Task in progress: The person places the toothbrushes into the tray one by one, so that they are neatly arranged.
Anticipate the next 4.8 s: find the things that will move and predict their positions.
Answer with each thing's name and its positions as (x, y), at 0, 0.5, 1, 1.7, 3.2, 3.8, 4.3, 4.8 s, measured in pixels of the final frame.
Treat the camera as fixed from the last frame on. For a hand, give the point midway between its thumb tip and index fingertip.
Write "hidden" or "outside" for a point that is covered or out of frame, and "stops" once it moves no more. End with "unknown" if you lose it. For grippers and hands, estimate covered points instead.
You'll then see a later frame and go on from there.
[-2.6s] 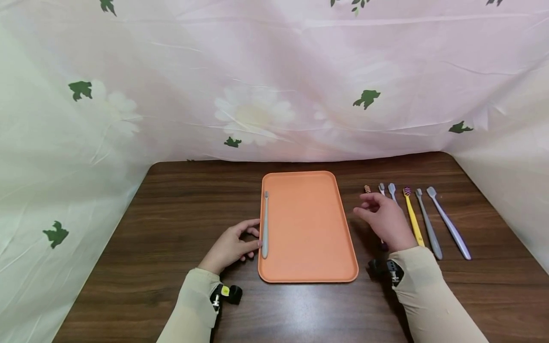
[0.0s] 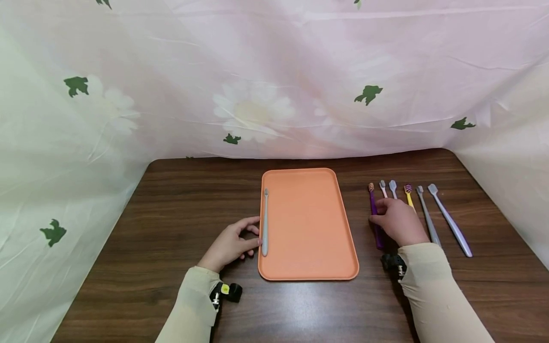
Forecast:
purple toothbrush: (375, 215) (373, 217) (374, 217) (370, 216) (363, 216) (358, 217) (355, 215) (352, 214)
right hand: (379, 213) (378, 216) (378, 217) (375, 214) (367, 214) (362, 214) (359, 213) (356, 213)

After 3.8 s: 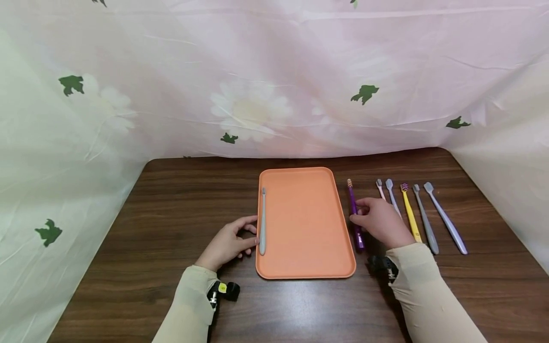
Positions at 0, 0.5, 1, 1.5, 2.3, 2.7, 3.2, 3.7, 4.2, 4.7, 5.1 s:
purple toothbrush: (355, 215) (352, 214) (349, 213) (345, 214) (338, 216) (331, 217) (330, 218) (326, 219) (318, 219) (314, 220) (310, 220)
right hand: (359, 213) (356, 212) (352, 212) (348, 211) (340, 213) (334, 214) (332, 215) (328, 216) (320, 217) (316, 217) (312, 217)

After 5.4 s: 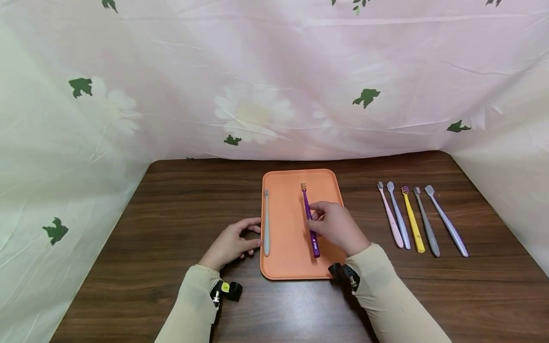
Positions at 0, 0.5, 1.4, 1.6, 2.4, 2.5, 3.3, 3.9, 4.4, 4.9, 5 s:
purple toothbrush: (310, 220) (304, 221) (296, 223) (295, 223) (291, 223) (290, 223) (287, 223) (284, 223) stops
right hand: (312, 217) (306, 218) (297, 220) (295, 221) (292, 220) (292, 220) (288, 219) (285, 219) stops

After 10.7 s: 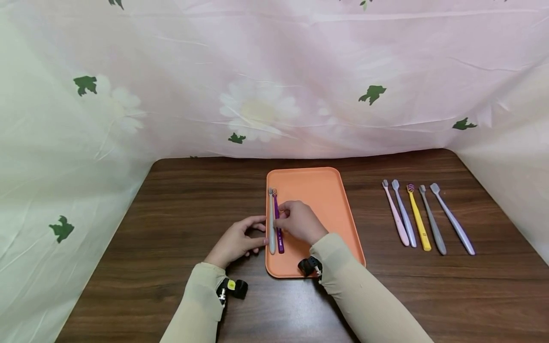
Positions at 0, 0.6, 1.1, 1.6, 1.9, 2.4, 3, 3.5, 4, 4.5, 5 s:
right hand: (278, 218) (280, 217) (280, 218) (282, 219) (284, 221) (286, 222) (289, 224) (292, 223) (297, 223) (302, 224) (310, 224)

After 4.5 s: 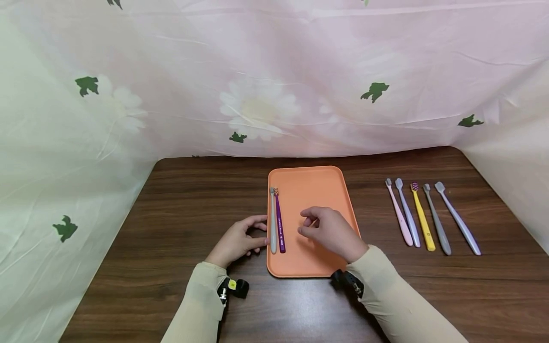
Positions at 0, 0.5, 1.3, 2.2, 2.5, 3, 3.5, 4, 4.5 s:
right hand: (304, 223) (311, 224) (323, 224) (335, 224) (339, 222) (345, 218) (352, 214) (357, 211) (362, 209)

